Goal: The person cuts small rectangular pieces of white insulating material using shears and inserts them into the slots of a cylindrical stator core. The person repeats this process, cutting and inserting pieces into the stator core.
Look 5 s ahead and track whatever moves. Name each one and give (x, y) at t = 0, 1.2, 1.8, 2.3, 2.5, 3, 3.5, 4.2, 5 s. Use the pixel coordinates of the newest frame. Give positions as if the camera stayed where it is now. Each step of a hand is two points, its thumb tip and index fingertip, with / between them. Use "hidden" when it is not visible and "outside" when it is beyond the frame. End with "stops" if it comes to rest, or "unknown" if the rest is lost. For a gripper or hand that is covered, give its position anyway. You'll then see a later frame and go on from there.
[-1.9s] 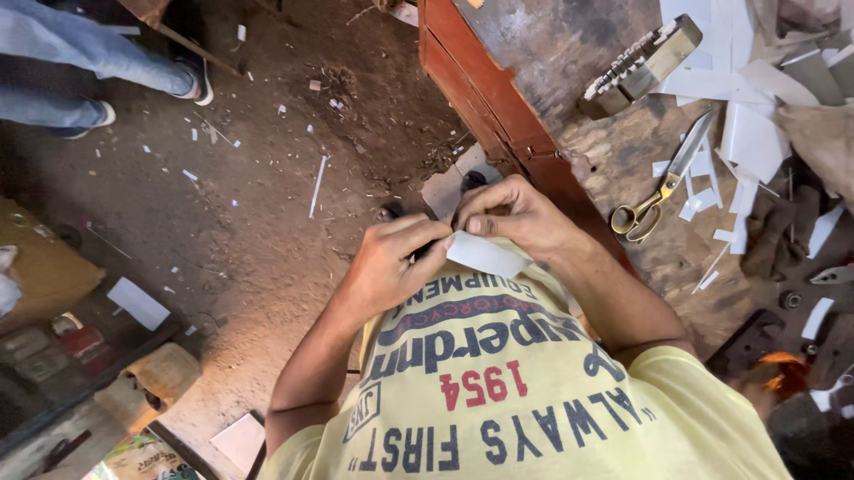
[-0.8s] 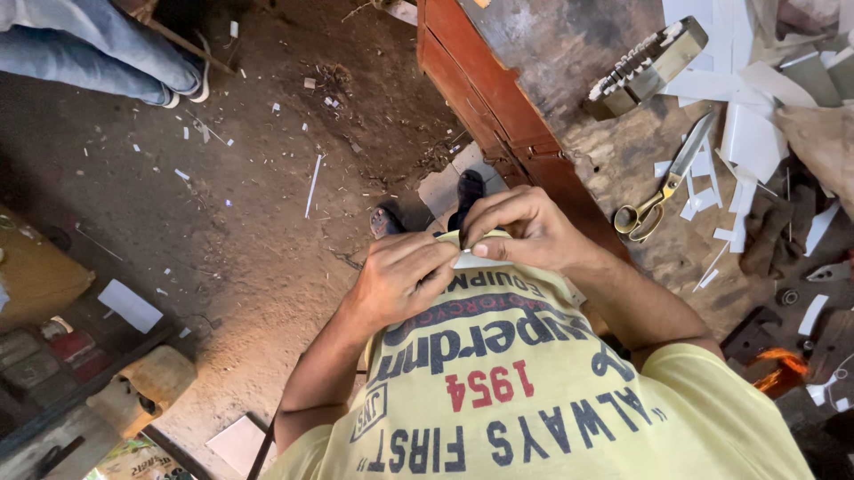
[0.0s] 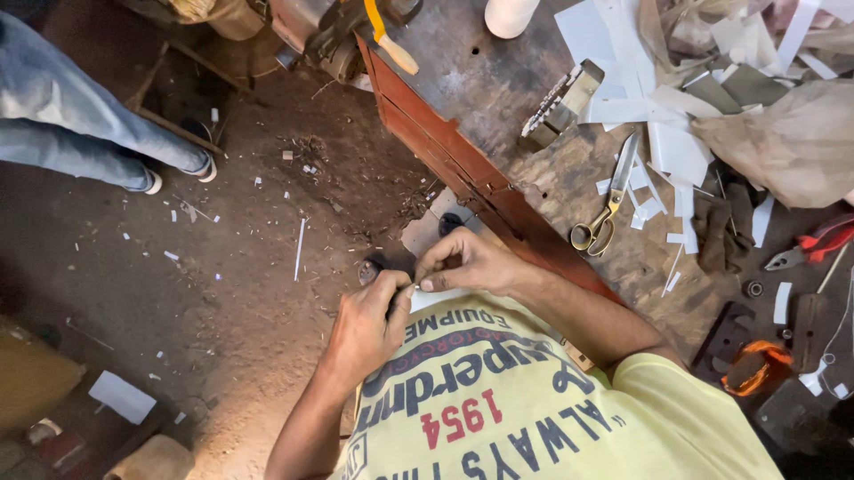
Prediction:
long white insulating strip: (435, 296) (435, 295) (437, 299) (424, 295) (429, 296) (414, 293) (420, 299) (434, 303) (415, 275)
left hand: (410, 290)/(404, 280) (401, 292)/(400, 280) (402, 295)/(402, 282) (398, 291)/(398, 280) (398, 296)/(400, 285) (401, 293)/(406, 282) (398, 296)/(401, 282) (403, 302)/(408, 292) (398, 274)/(401, 265)
right hand: (424, 289)/(418, 287) (420, 288)/(416, 288) (425, 291)/(419, 290) (422, 286)/(416, 286) (426, 289)/(418, 286) (424, 287)/(421, 283) (424, 289)/(422, 289) (440, 288)/(435, 288) (416, 266)/(416, 266)

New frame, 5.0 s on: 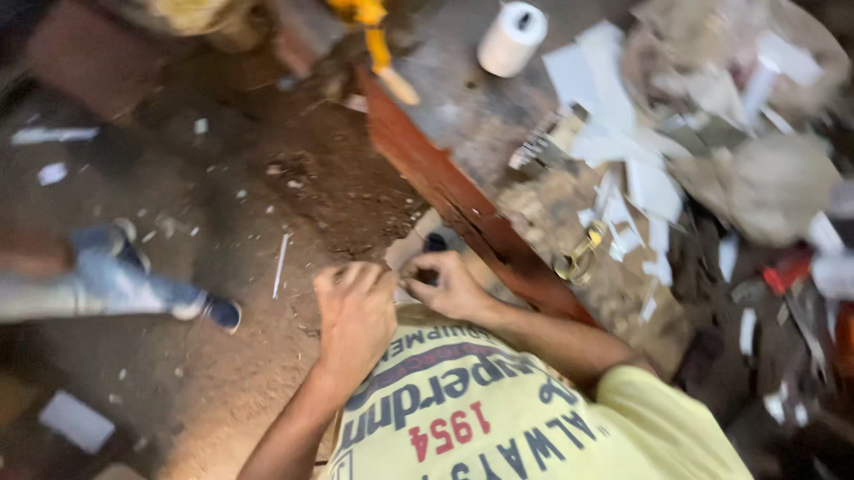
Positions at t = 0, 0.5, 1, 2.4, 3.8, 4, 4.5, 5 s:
long white insulating strip: (404, 295) (402, 313) (403, 320) (406, 322) (404, 316) (402, 315) (383, 305) (399, 295)
left hand: (390, 292)/(392, 284) (383, 308)/(384, 299) (395, 313)/(390, 307) (398, 316)/(395, 308) (402, 316)/(399, 304) (393, 315)/(393, 303) (388, 300)/(388, 290) (385, 310)/(381, 312)
right hand: (404, 286)/(403, 286) (408, 310)/(401, 307) (410, 315)/(406, 313) (420, 318)/(418, 317) (415, 316)/(413, 316) (415, 313)/(410, 310) (403, 306)/(397, 298) (447, 300)/(447, 258)

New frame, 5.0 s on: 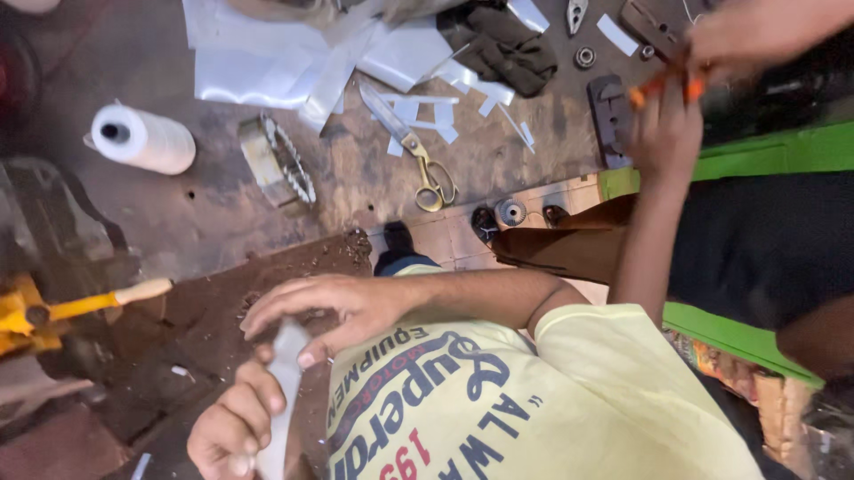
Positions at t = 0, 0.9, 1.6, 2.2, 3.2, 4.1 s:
long white insulating strip: (282, 393) (420, 253) (400, 261) (396, 258) (318, 184) (318, 184)
left hand: (248, 449)/(261, 440) (402, 268)/(399, 255) (382, 270)/(378, 269) (344, 286)/(339, 286) (334, 246)/(297, 220) (277, 273)/(266, 260)
right hand: (309, 359)/(268, 335) (426, 256)/(421, 250) (418, 264)/(416, 251) (440, 243)/(439, 237) (444, 210)/(443, 180) (419, 310)/(419, 294)

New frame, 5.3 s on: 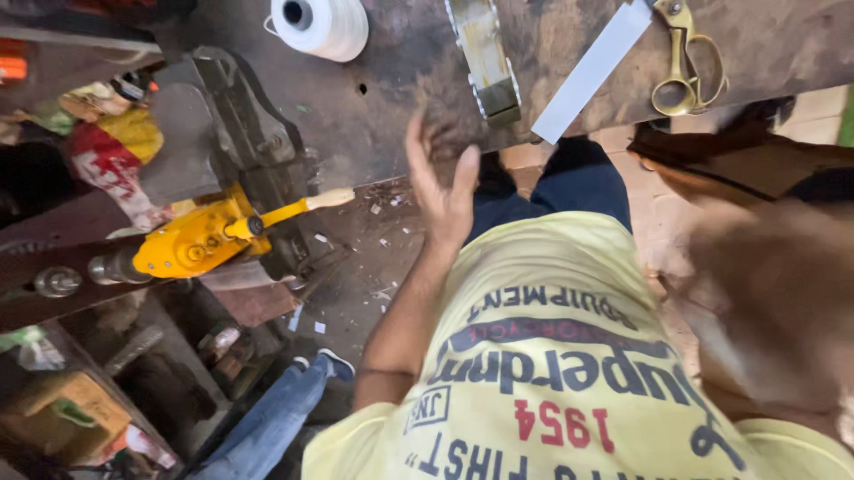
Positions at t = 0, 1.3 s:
cylindrical metal stator core: (483, 56) outside
left hand: (474, 145)/(421, 103) (498, 67)/(452, 17)
right hand: (681, 231)/(696, 174) (550, 62)/(559, 62)

